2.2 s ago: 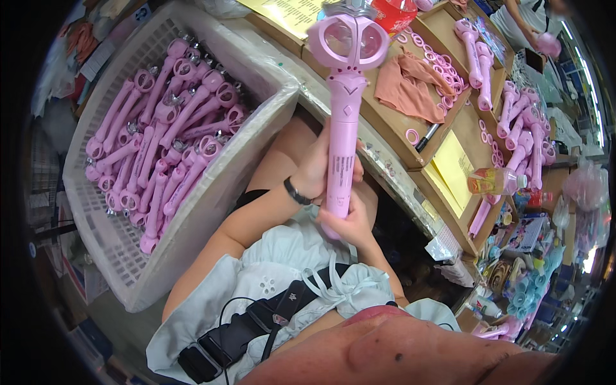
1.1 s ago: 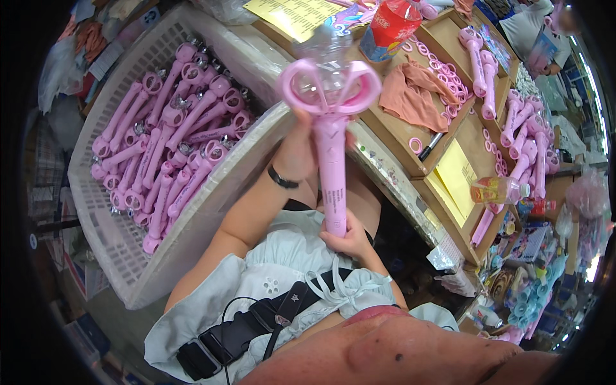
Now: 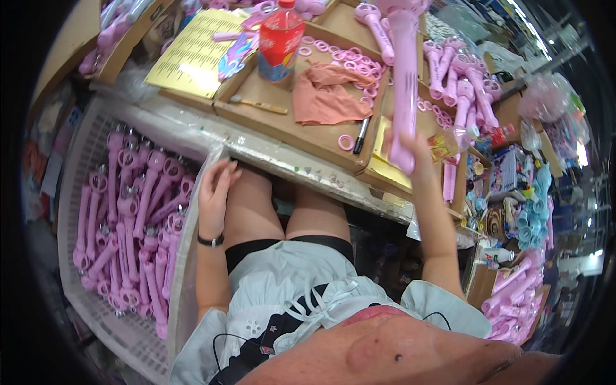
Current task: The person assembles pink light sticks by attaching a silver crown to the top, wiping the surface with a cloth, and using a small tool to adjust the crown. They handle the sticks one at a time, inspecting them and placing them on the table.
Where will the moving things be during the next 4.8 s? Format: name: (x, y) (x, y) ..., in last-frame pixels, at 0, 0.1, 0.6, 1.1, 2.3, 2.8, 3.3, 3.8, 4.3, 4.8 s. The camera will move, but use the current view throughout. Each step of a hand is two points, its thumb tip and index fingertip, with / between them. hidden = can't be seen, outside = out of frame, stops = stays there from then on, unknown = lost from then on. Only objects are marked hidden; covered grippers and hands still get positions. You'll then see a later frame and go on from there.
pink light stick with silver crown: (405, 77) (424, 49) (419, 52) (412, 49) stops
pink light stick with silver crown: (172, 252) (172, 252) (172, 252) (172, 252) (172, 252) (166, 267) (146, 257) (235, 144) (319, 177) (318, 170)
salmon-colored cloth: (327, 94) (327, 94) (327, 94) (327, 94) (327, 94) (327, 94) (326, 92) (342, 113) (310, 154) (305, 146)
clear bottle with yellow label: (446, 144) (446, 144) (446, 144) (445, 135) (413, 108) (410, 111) (402, 108) stops
left hand: (223, 173)/(224, 159) (225, 187)/(228, 178) (240, 213)/(241, 206) (265, 213)/(264, 205) (171, 260)/(181, 248) (184, 281)/(171, 273) (158, 286)/(156, 283) (251, 228)/(232, 195) (312, 243)/(306, 212) (305, 235)/(299, 211)
right hand: (399, 137)/(386, 120) (409, 87)/(407, 84) (413, 67)/(417, 70) (451, 121)/(476, 119) (402, 126)/(409, 110) (424, 129)/(433, 117) (319, 106)/(322, 98) (359, 123)/(353, 111) (335, 144)/(312, 133) (344, 125)/(328, 122)

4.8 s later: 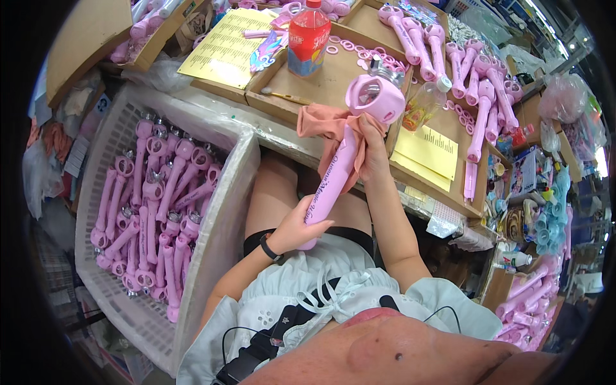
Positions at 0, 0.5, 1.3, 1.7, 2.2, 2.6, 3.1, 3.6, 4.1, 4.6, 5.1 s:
pink light stick with silver crown: (344, 159) (330, 137) (232, 174) (237, 169) (279, 194) (290, 197) (298, 199) (299, 200) (300, 200) (306, 207) (308, 207)
salmon-colored cloth: (332, 135) (304, 166) (323, 228) (328, 209) (318, 166) (343, 153) (348, 158) (352, 158) (333, 197) (354, 181) (357, 182)
left hand: (328, 222)/(323, 199) (269, 193)/(273, 173) (167, 181)/(201, 122) (172, 163)/(217, 124) (279, 150)/(281, 137) (301, 174)/(301, 160) (325, 194)/(297, 153) (317, 186)/(297, 149) (310, 187)/(297, 157) (297, 188)/(322, 186) (297, 185)/(312, 166)
right hand: (368, 115)/(354, 113) (294, 192)/(299, 182) (328, 191)/(307, 199) (323, 212)/(319, 205) (292, 179)/(285, 178) (328, 136)/(316, 129) (333, 141)/(322, 132) (346, 137)/(333, 133) (303, 184)/(321, 155) (346, 161)/(342, 138) (348, 159)/(343, 138)

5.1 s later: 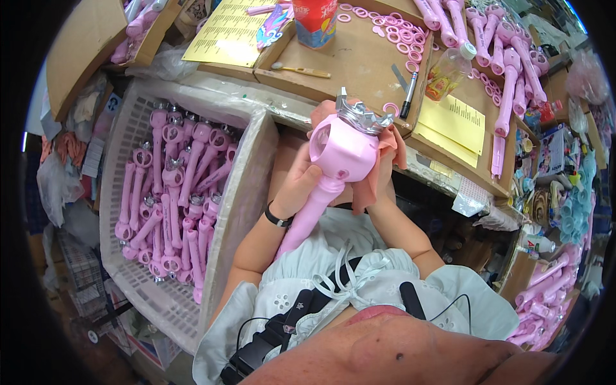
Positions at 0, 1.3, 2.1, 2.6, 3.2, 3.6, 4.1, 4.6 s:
pink light stick with silver crown: (325, 188) (352, 169) (364, 169) stops
salmon-colored cloth: (377, 159) (397, 82) stops
small craft knife: (437, 167) (439, 173) (443, 147) (431, 139) (440, 147) stops
left hand: (311, 165)/(328, 143) (364, 142)/(369, 136) (380, 159)/(364, 130) (372, 157)/(367, 140) (370, 156)/(368, 142) unknown
right hand: (367, 134)/(361, 111) (427, 186)/(433, 174) (419, 157)/(429, 152) (416, 149)/(419, 147) (427, 160)/(430, 160) stops

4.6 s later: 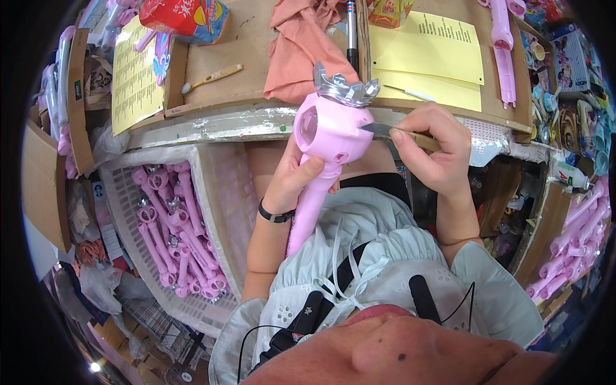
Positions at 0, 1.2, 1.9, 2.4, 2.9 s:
small craft knife: (399, 135) (399, 138) (407, 123) (400, 169) (392, 166)
right hand: (397, 134)/(403, 133) (397, 134)/(404, 133) (400, 128)/(404, 120) (393, 162)/(393, 155) (389, 164)/(389, 160)

